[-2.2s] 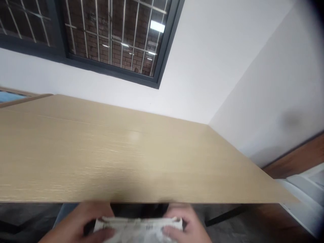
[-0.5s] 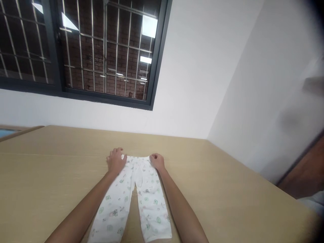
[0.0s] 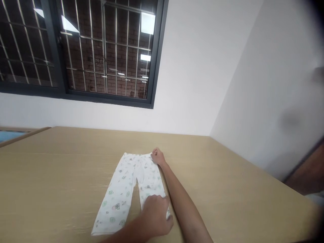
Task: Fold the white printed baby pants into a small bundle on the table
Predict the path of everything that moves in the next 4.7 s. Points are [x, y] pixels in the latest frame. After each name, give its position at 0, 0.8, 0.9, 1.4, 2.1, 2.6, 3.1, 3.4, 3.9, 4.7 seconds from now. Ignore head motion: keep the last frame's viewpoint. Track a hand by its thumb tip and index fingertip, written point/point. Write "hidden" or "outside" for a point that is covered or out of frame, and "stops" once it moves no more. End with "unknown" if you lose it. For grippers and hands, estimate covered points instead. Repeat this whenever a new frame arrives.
white printed baby pants: [135, 181] [133, 183] [132, 183] [122, 189] [119, 190] [124, 176] [128, 173] [128, 182] [130, 179] [128, 177]
left hand: [173, 218]/[169, 212] [163, 210]/[168, 209] [161, 206]/[166, 203] [105, 202]/[108, 202] [109, 219]/[115, 208] [131, 217]/[142, 203] [133, 220]/[149, 203] [134, 223]/[150, 202] [134, 230]/[148, 199] [126, 212]/[130, 210]
right hand: [152, 155]/[152, 153] [151, 153]/[150, 151] [150, 151]/[148, 150] [130, 149]/[131, 148] [123, 155]/[121, 152] [111, 192]/[102, 188] [119, 191]/[109, 186] [123, 171]/[116, 164] [127, 150]/[125, 147] [140, 210]/[131, 199]

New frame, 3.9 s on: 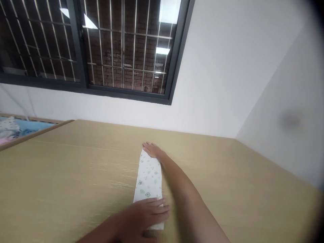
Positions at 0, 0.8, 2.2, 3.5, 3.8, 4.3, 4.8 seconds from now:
white printed baby pants: [150, 182] [149, 181] [151, 160] [151, 162] [151, 161] [154, 171] [154, 168]
left hand: outside/[176, 213] [149, 221]/[153, 218] unknown
right hand: [144, 149]/[141, 145] [164, 222]/[155, 208] [160, 148]/[162, 154] [151, 156]/[150, 149] [158, 160]/[156, 153] [158, 183]/[158, 167] [161, 175]/[160, 176]

